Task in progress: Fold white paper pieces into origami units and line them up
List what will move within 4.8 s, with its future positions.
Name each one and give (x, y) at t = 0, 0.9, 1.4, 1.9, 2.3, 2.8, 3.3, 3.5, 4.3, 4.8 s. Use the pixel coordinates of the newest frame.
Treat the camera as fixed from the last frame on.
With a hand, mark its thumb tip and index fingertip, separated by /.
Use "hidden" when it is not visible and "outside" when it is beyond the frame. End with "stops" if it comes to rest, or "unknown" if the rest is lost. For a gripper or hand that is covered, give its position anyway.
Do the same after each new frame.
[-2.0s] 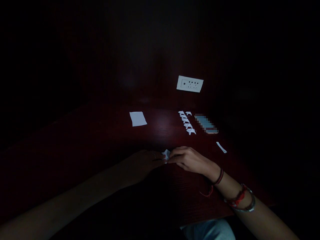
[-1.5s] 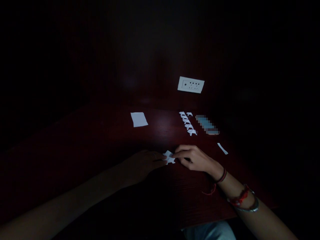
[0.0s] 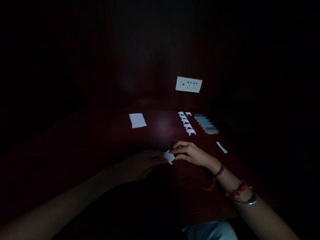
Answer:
right hand: (177, 159)/(169, 154) (173, 156)/(174, 159) (173, 155)/(173, 156) (178, 162)/(170, 162) (181, 162)/(177, 164) (179, 153)/(172, 151) (174, 155)/(172, 152) (173, 155)/(171, 153) (175, 156)/(170, 160) (178, 156)/(171, 158)

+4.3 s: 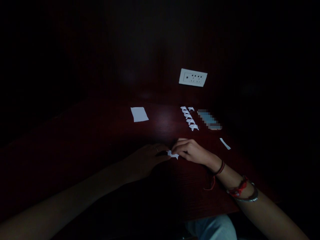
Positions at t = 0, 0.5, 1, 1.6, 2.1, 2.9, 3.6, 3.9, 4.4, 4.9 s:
folded white origami unit: (173, 155) (174, 155) (173, 154) (173, 155) (173, 153) (173, 155) (172, 152) (177, 147) (180, 148) (177, 143)
left hand: (157, 162)/(173, 158) (156, 161)/(174, 156) (155, 161)/(172, 155) (157, 162)/(173, 156) (156, 161)/(173, 155) (159, 161)/(173, 158) (148, 144)/(158, 144) (148, 145)/(159, 143) stops
right hand: (177, 153)/(172, 157) (180, 152)/(173, 155) (178, 152)/(170, 153) (180, 156)/(177, 157) (179, 155)/(172, 150) (178, 159)/(174, 158) (174, 158)/(165, 141) (174, 140)/(171, 136) (178, 146)/(179, 142) (182, 150)/(180, 142)

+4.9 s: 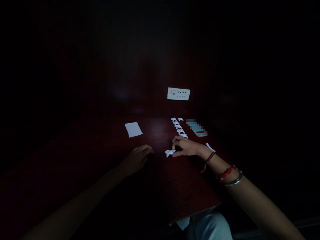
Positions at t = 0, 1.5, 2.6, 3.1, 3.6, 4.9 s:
folded white origami unit: (170, 153) (189, 140) (181, 121) stops
left hand: (145, 157)/(156, 153) (174, 141)/(177, 140) (170, 119)/(170, 117) (171, 121)/(171, 118) unknown
right hand: (174, 158)/(172, 151) (192, 142)/(189, 139) (183, 121)/(182, 119) unknown

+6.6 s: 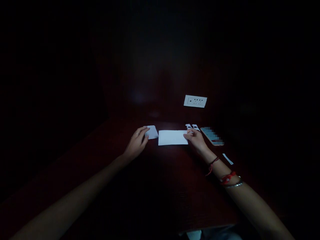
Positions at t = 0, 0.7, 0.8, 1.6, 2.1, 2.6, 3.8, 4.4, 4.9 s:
white rectangular paper sheet: (174, 137) (181, 163) (182, 163) (183, 166) (183, 168) (182, 168) (181, 171) stops
left hand: (148, 137)/(151, 130) (170, 167)/(177, 162) (169, 167)/(177, 163) (170, 169)/(176, 164) (170, 168)/(175, 161) (171, 167)/(175, 159) stops
right hand: (186, 139)/(186, 137) (182, 159)/(180, 147) (182, 158)/(181, 146) (185, 157)/(178, 151) (185, 158)/(178, 156) (184, 162)/(177, 160) (180, 167)/(174, 168) stops

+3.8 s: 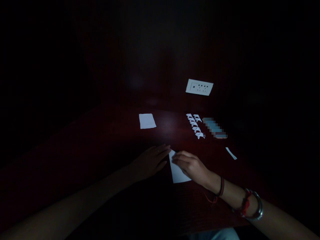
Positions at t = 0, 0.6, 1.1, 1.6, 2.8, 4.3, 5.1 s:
left hand: (166, 162)/(172, 150) (166, 162)/(172, 152) (166, 162)/(171, 152) (166, 162)/(171, 153) (165, 161)/(171, 154) (166, 161)/(171, 154) (168, 162)/(167, 158)
right hand: (178, 164)/(171, 165) (177, 165)/(171, 165) (176, 166)/(171, 166) (177, 165)/(172, 167) (175, 153)/(168, 152) (188, 157)/(183, 158) (176, 161)/(173, 159)

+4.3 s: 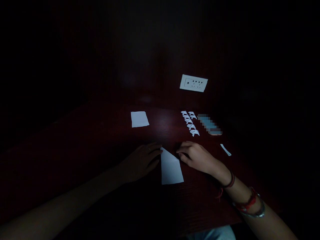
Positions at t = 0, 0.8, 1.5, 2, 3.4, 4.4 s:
white rectangular paper sheet: (171, 168) (174, 170) (175, 176) (166, 163) (171, 162) (163, 153)
left hand: (158, 161)/(164, 153) (161, 161)/(159, 158) (161, 159)/(162, 160) (153, 155)/(155, 157) (158, 160)/(165, 156) (153, 157)/(161, 153)
right hand: (181, 155)/(176, 156) (169, 160)/(166, 158) (170, 160)/(169, 163) (183, 148)/(180, 150) (175, 154)/(169, 140) (173, 153)/(174, 135)

